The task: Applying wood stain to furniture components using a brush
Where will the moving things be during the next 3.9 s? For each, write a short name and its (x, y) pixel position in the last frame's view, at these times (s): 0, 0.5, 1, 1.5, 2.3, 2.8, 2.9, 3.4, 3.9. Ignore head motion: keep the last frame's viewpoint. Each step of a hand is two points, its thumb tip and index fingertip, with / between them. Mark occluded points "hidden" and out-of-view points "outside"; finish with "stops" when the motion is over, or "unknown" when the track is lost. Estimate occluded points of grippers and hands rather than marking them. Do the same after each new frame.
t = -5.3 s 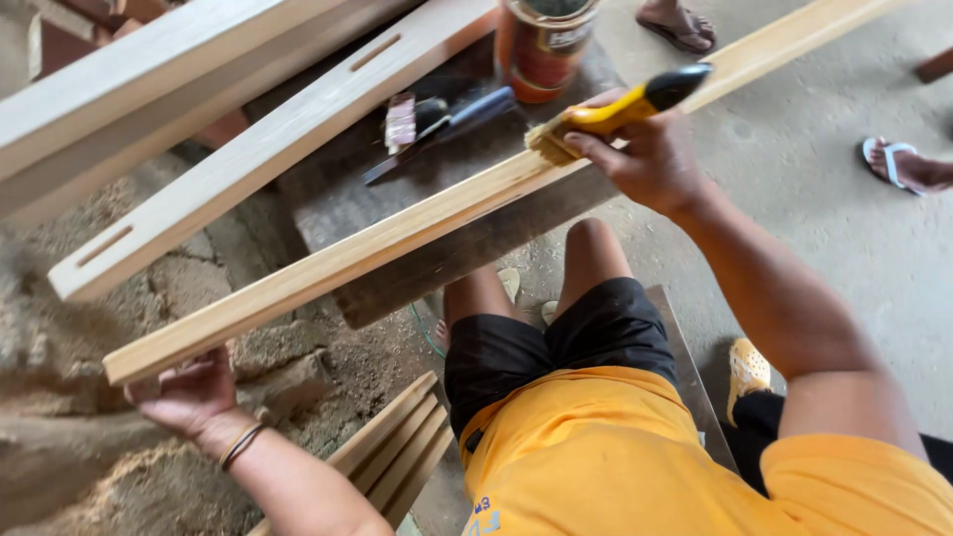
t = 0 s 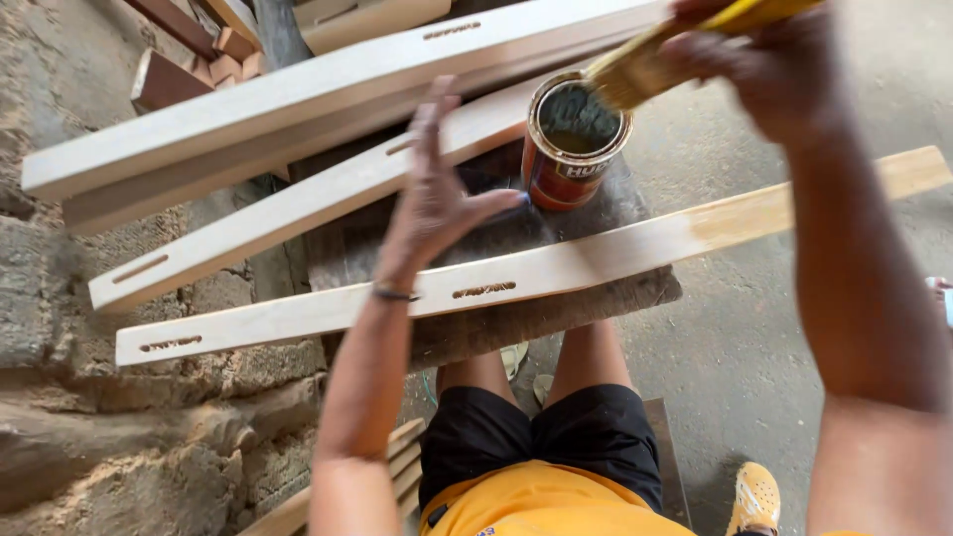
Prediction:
yellow and black paintbrush: (715, 27) (565, 106) (685, 137) (737, 168) (767, 110) (649, 256) (671, 250) (652, 239) (710, 209)
orange can of wood stain: (573, 146) (583, 154) (614, 159) (621, 171) (576, 140) (560, 158) stops
left hand: (512, 197)/(452, 101) (616, 181)/(540, 68) (651, 208)/(617, 108) (657, 223)/(675, 137) (623, 161)/(543, 76) (405, 207)/(335, 168) (289, 242)/(210, 233) (177, 358)/(184, 346) (184, 372)/(196, 365)
right hand: (681, 52)/(699, 32) (560, 143)/(573, 144) (674, 167)/(647, 162) (736, 193)/(709, 200) (770, 94)/(766, 91) (619, 253)/(628, 236) (637, 247)/(648, 231) (664, 229)/(671, 218) (670, 213)/(679, 198)

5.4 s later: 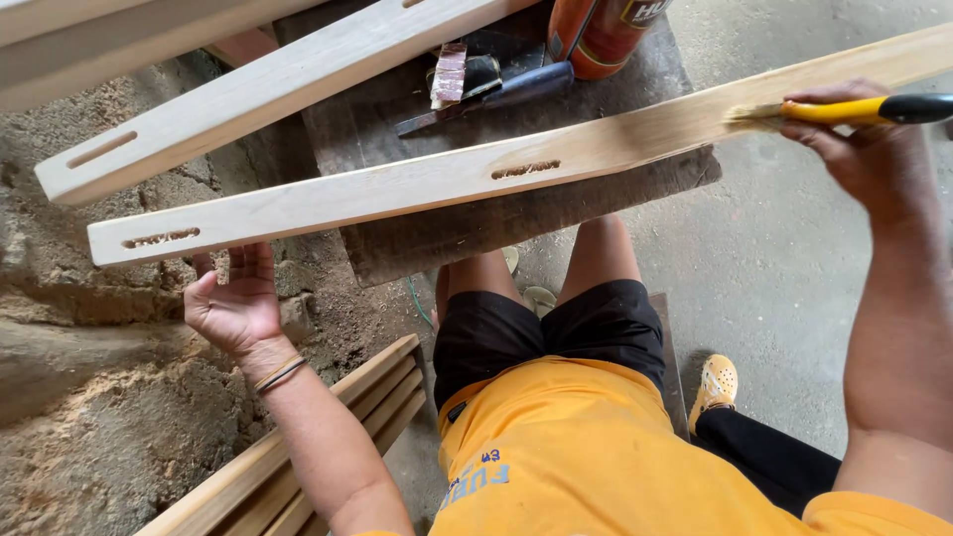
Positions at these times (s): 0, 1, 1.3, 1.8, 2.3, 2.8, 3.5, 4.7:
yellow and black paintbrush: (837, 112) (534, 113) (732, 91) (362, 156) (406, 170) (700, 20) outside outside
orange can of wood stain: (603, 30) (603, 30) (603, 30) (603, 30) (603, 30) (603, 30) outside (631, 13)
left hand: (210, 277)/(204, 246) (190, 277)/(197, 257) (168, 276)/(179, 259) (118, 295)/(132, 248) (67, 310)/(58, 295) (331, 123)/(216, 50) (687, 6)/outside (701, 65)/outside
right hand: (776, 131)/(783, 101) (501, 146)/(493, 114) (680, 102)/(690, 83) (372, 181)/(350, 149) (402, 185)/(404, 163) (632, 26)/outside outside (775, 11)/outside

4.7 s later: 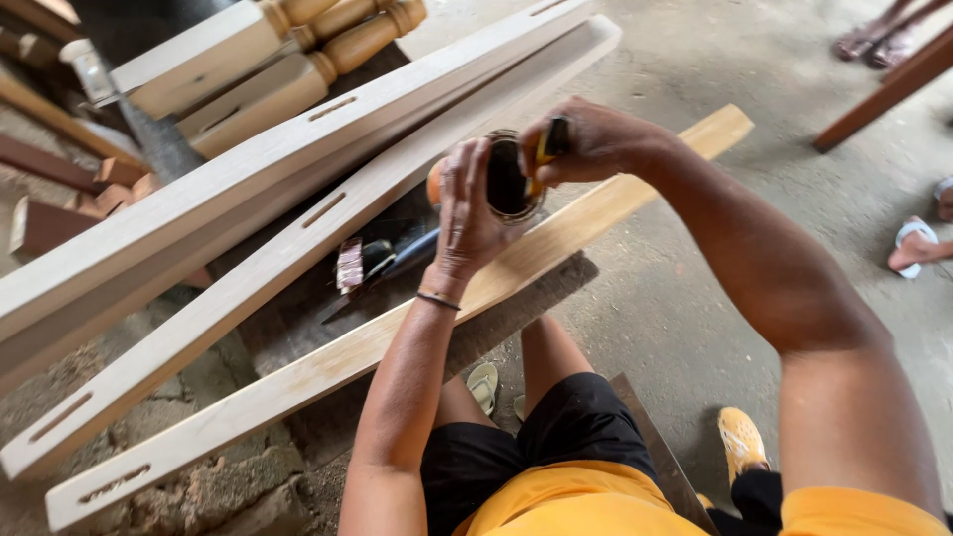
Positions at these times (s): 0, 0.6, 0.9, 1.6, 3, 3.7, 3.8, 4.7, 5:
yellow and black paintbrush: (545, 153) (551, 100) (555, 92) (454, 268) outside outside outside (40, 477) (69, 478)
orange can of wood stain: (491, 176) (497, 171) (488, 158) (512, 159) stops
left hand: (527, 219)/(484, 141) (526, 204)/(467, 138) (510, 190)/(429, 124) (199, 358)/(119, 362) outside/(47, 535) outside outside outside outside
right hand: (540, 188)/(527, 180) (545, 132)/(530, 121) (532, 102)/(537, 99) (426, 291)/(426, 268) (6, 526)/outside outside outside (47, 494)/(18, 493) (70, 492)/(50, 483)

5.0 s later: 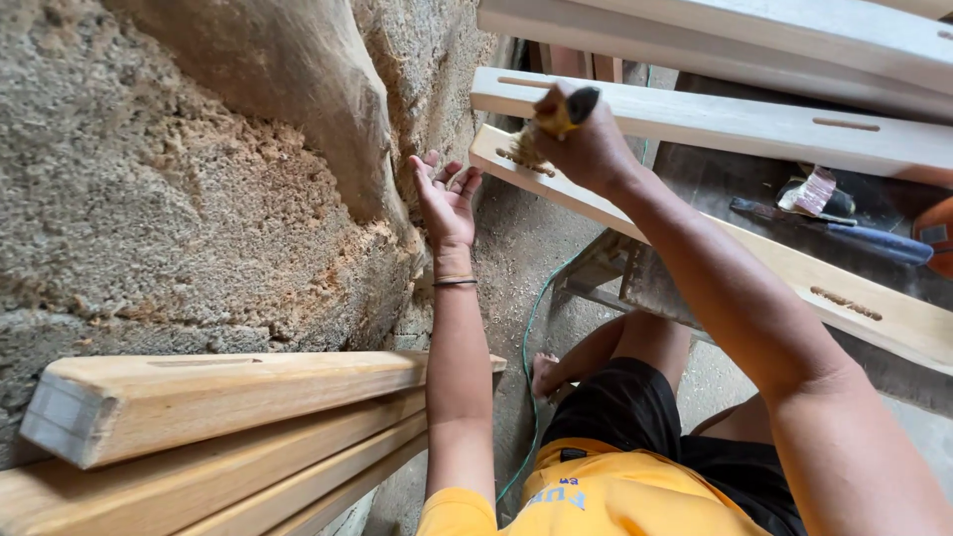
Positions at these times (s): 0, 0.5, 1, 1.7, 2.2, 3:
yellow and black paintbrush: (552, 119) (665, 142) (556, 94) (717, 196) (639, 156) (873, 235)
right hand: (539, 129)/(544, 110) (618, 160)/(620, 136) (528, 144)/(522, 121) (675, 221)/(678, 204) (623, 191)/(616, 178) (827, 264)/(812, 237)

